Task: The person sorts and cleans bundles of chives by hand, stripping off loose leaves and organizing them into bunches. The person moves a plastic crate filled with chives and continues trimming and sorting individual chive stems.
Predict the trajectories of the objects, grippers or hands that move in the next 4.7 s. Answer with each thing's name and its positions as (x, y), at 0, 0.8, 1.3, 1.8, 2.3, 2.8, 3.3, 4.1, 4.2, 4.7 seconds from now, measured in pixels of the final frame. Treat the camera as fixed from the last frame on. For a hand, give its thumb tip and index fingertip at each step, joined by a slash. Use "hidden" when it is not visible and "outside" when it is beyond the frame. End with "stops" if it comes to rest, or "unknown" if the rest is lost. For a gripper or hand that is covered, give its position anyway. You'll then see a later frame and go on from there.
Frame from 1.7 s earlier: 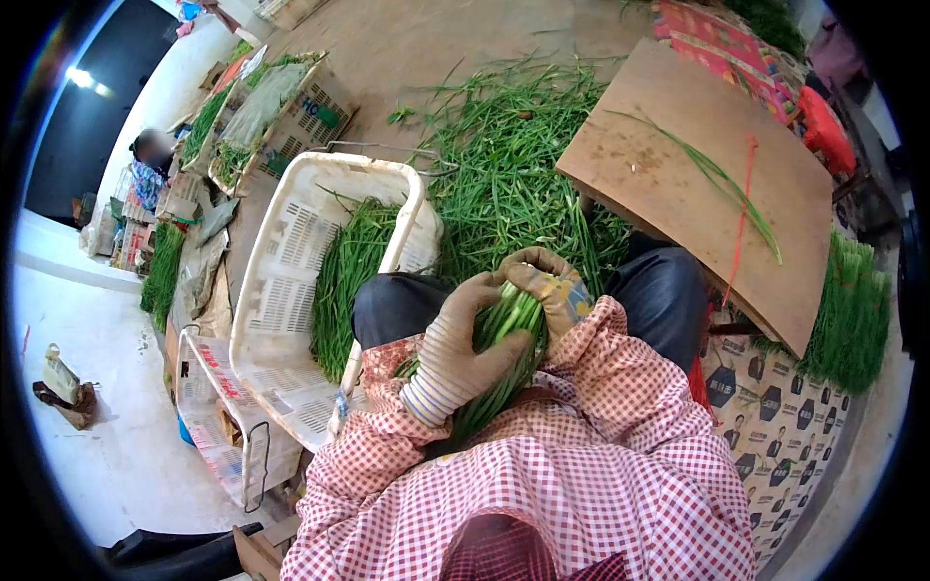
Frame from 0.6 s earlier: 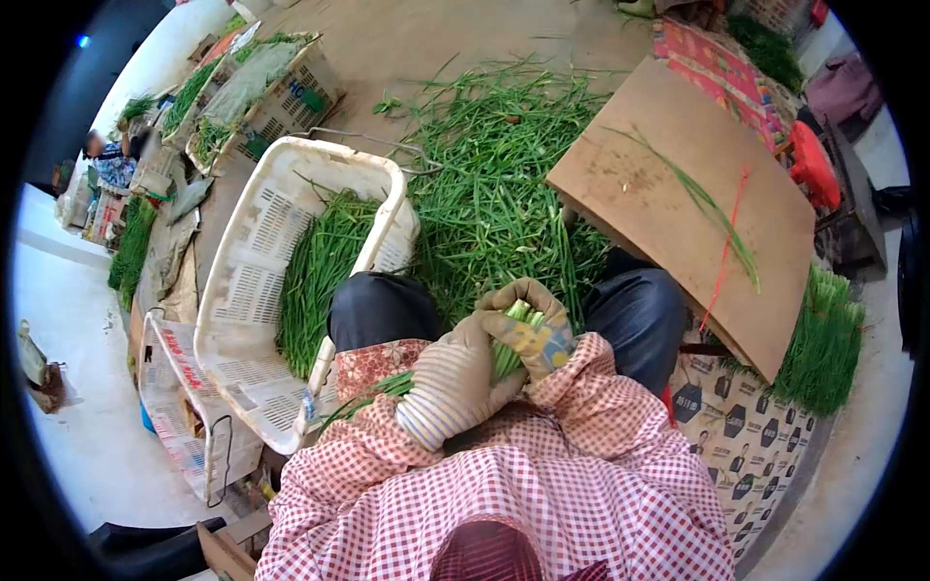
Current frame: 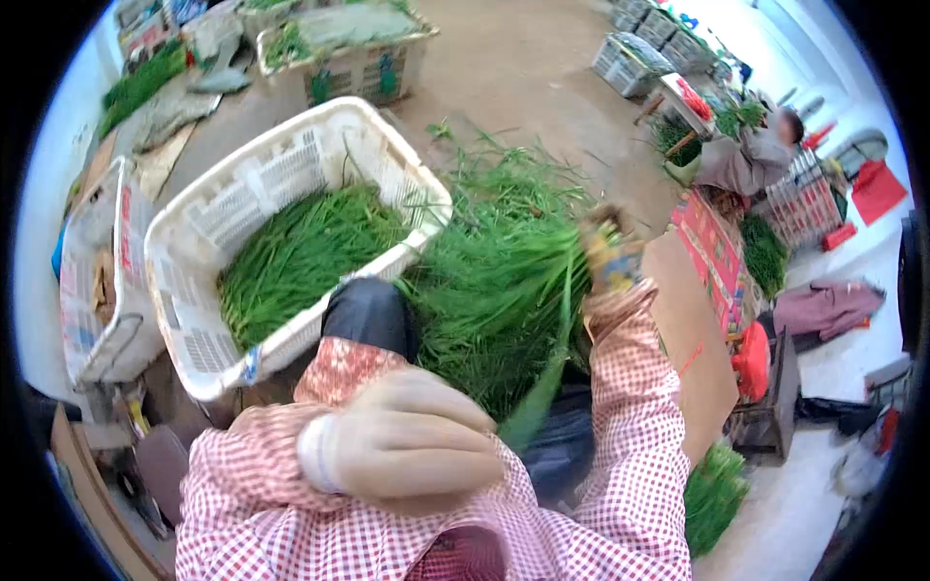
thick bunch of green chives: (501, 283) (474, 270) (514, 213) (665, 304) (658, 342) (663, 342) (666, 342) (666, 345) (664, 347) (673, 348)
left hand: (465, 461)/(499, 424) (460, 304)/(514, 288) (566, 321)/(578, 309) (683, 350)/(687, 343) (654, 281)/(653, 240) (647, 408)/(688, 374) (646, 407)/(689, 375) (646, 407)/(688, 380) (646, 406)/(689, 380) (648, 406)/(700, 386)
right hand: (589, 217)/(600, 214) (494, 430)/(512, 397) (509, 381)/(555, 307) (683, 394)/(678, 369) (670, 424)/(686, 392) (678, 442)/(692, 410) (674, 405)/(683, 396) (707, 458)/(705, 452) (671, 488)/(669, 481) (679, 414)/(700, 397)

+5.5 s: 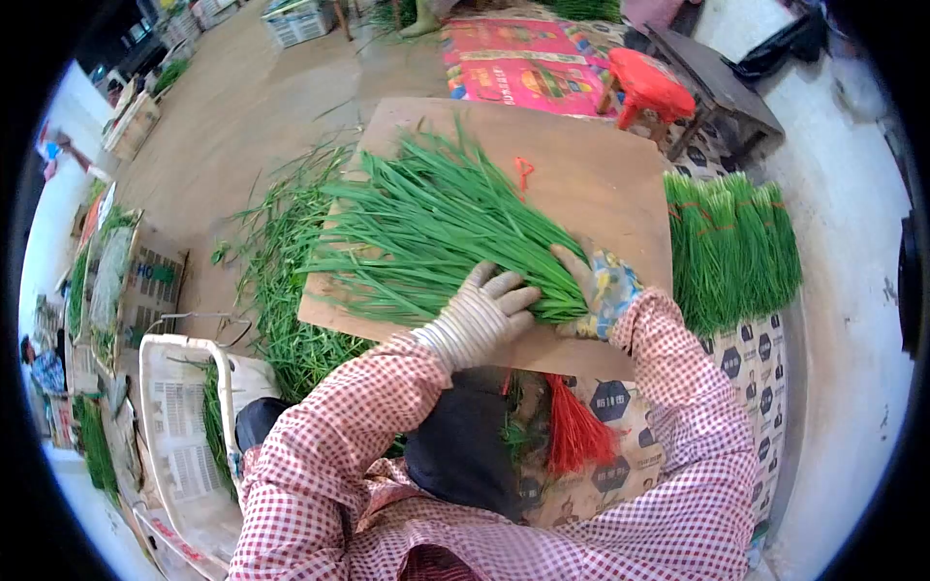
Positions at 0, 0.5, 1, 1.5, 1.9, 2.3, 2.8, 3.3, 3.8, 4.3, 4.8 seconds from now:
thick bunch of green chives: (450, 240) (438, 242) (476, 233) (450, 231) (463, 241) (468, 238) (469, 241) (459, 238) (438, 253) (432, 244) (434, 244)
red tying string: (523, 186) (523, 186) (523, 186) (523, 186) (523, 186) (523, 186) (523, 186) (523, 186) (512, 347) (509, 331) (483, 358)
left hand: (514, 339)/(525, 323) (532, 319)/(551, 272) (521, 325)/(543, 292) (519, 309)/(542, 252) (511, 326)/(537, 226) unknown
right hand: (566, 327)/(559, 243) (572, 312)/(560, 252) (578, 238)/(575, 206) (561, 326)/(558, 242) (598, 283)/(598, 241) (611, 275)/(599, 262) (609, 295)/(605, 279) (659, 400)/(664, 360) (545, 329)/(526, 244) (542, 308)/(525, 236) (533, 314)/(526, 234)

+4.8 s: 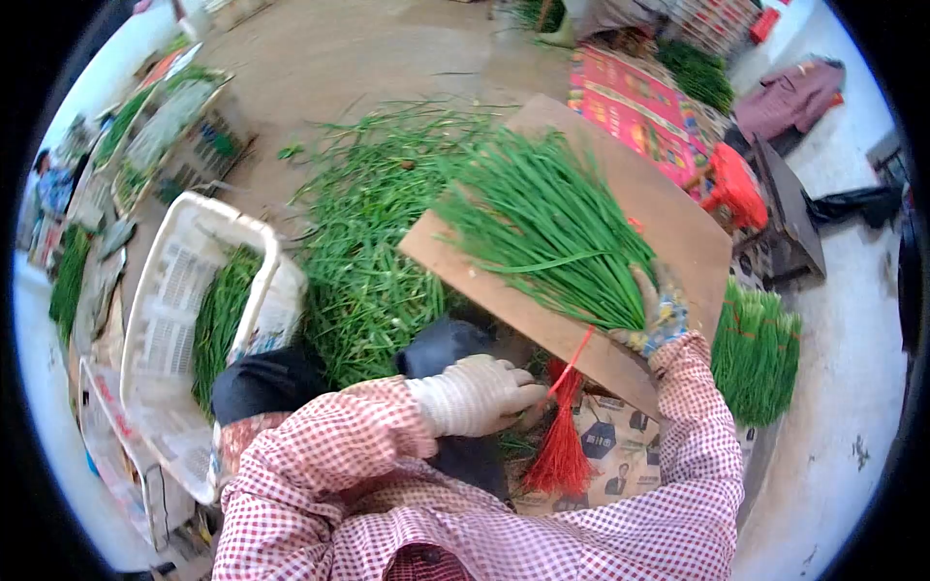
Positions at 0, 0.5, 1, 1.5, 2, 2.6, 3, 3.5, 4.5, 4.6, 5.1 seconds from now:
handful of green chives with pale stems: hidden hidden hidden hidden hidden (248, 427) (232, 439) (206, 397) (176, 351) (157, 326) (207, 234)
white plastic crate with blue twine on rim: (206, 327) (206, 327) (167, 382) (176, 407) (181, 422) (192, 418) (191, 412) (191, 353) stops
left hand: (502, 419)/(529, 397) (329, 519)/(332, 502) (198, 487)/(177, 492) (199, 477)/(193, 478) (195, 477)/(189, 478) (193, 476)/(182, 477) (193, 477)/(187, 476) (192, 456)/(164, 443) (242, 404)/(222, 383) (241, 406)/(222, 384) (184, 391)/(190, 373)
right hand: (616, 333)/(639, 268) (389, 318)/(389, 295) (224, 349)/(226, 334) (218, 380)/(219, 364) (246, 450)/(239, 443) (258, 441)/(242, 432) (238, 441)/(223, 434) (210, 408)/(192, 394) (178, 355)/(172, 344) (154, 312)/(149, 292) (193, 162)/(201, 132)

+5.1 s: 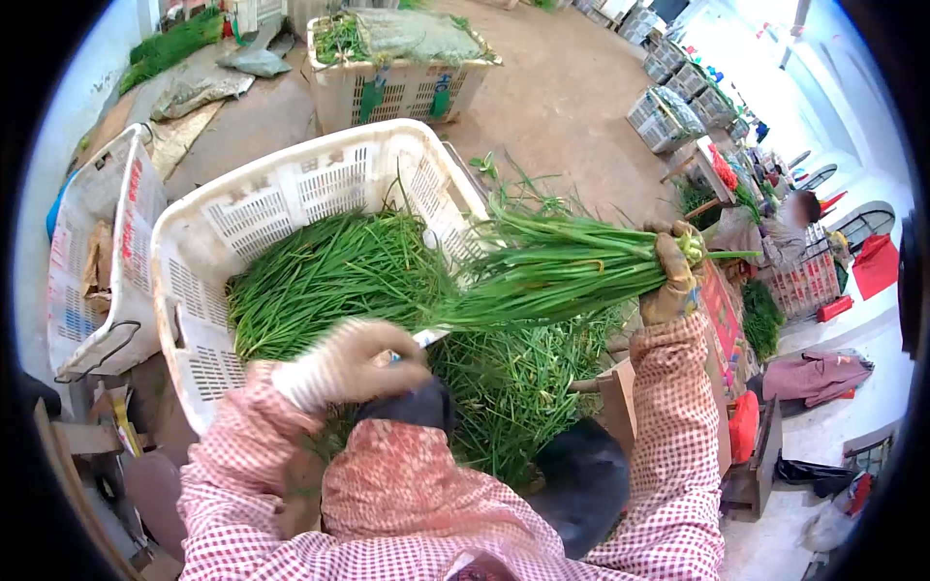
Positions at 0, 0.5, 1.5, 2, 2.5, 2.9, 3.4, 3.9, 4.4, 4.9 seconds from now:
handful of green chives with pale stems: (581, 269) (644, 425) (576, 332) (569, 315) (556, 315) (584, 339) (575, 396) (602, 435) (650, 427) (629, 434)
left hand: (406, 371)/(415, 351) (607, 473)/(661, 439) (553, 438)/(555, 400) (534, 441)/(545, 400) (535, 422)/(540, 396) (488, 440)/(504, 396) (443, 485)/(469, 432) (465, 510)/(499, 475) (500, 454)/(541, 405) (614, 437)/(618, 442)
right hand: (664, 239)/(676, 224) (618, 467)/(655, 466) (577, 436)/(590, 399) (592, 425)/(580, 411) (575, 513)/(585, 476) (524, 439)/(511, 381) (576, 409)/(547, 386) (636, 437)/(601, 390) (691, 414)/(672, 381) (610, 417)/(607, 388)

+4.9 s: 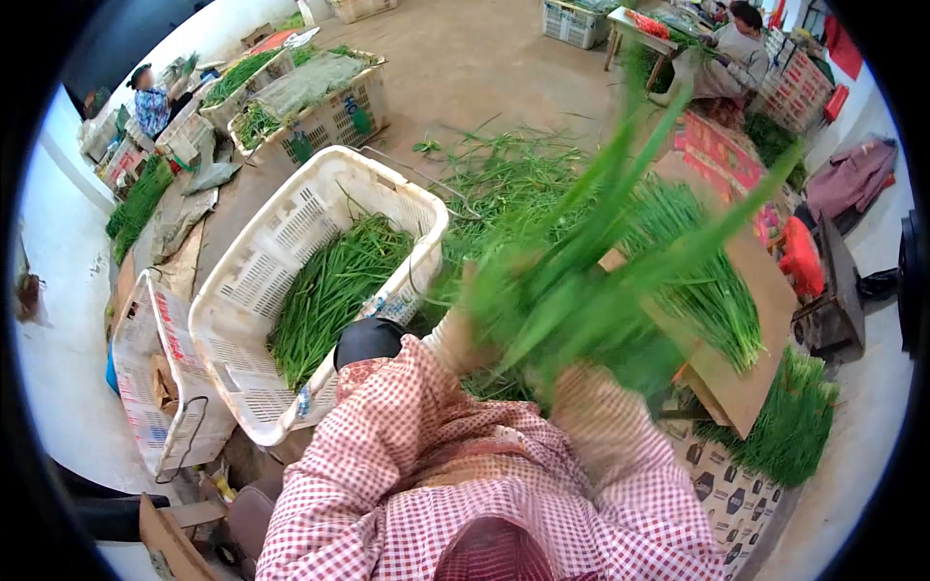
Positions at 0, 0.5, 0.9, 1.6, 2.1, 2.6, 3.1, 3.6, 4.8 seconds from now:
handful of green chives with pale stems: (567, 290) (427, 310) (451, 429) (437, 411) (438, 416) (446, 411) (435, 428) (448, 421) (460, 410)
left hand: (515, 293)/(546, 301) (433, 358)/(456, 305) (446, 484)/(461, 439) (447, 468)/(444, 423) (446, 470)/(433, 427) (448, 474)/(433, 417) (429, 487)/(428, 440) (435, 480)/(430, 424) (447, 466)/(436, 410)
right hand: (545, 284)/(533, 258) (524, 372)/(485, 336) (537, 304)/(516, 303) (513, 353)/(505, 345) (500, 404)/(488, 384) (551, 354)/(548, 356) (555, 297)/(555, 304) (499, 335)/(497, 334) (552, 287)/(563, 281)

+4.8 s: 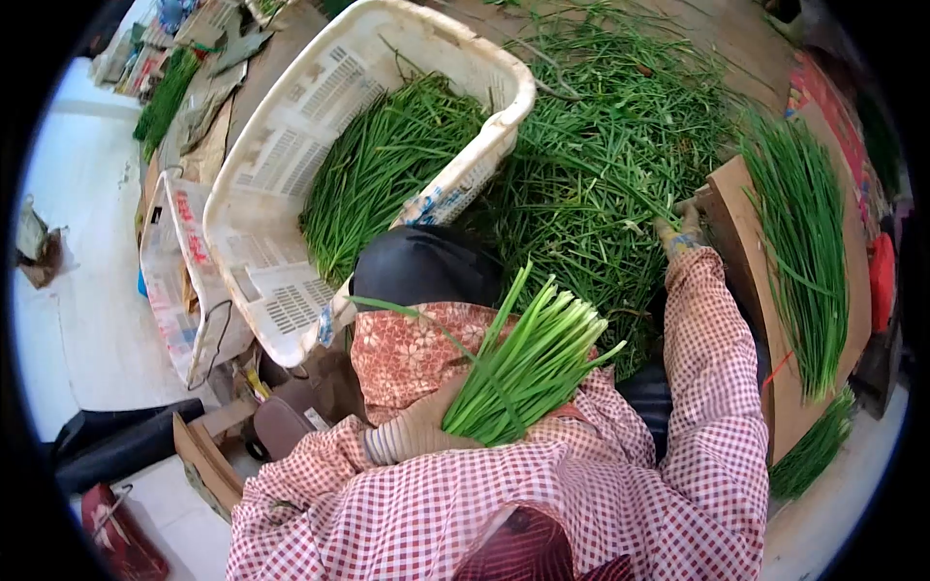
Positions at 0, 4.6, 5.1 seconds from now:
right hand: (653, 209)/(666, 203) (594, 258)/(589, 236) (570, 343)/(531, 305)

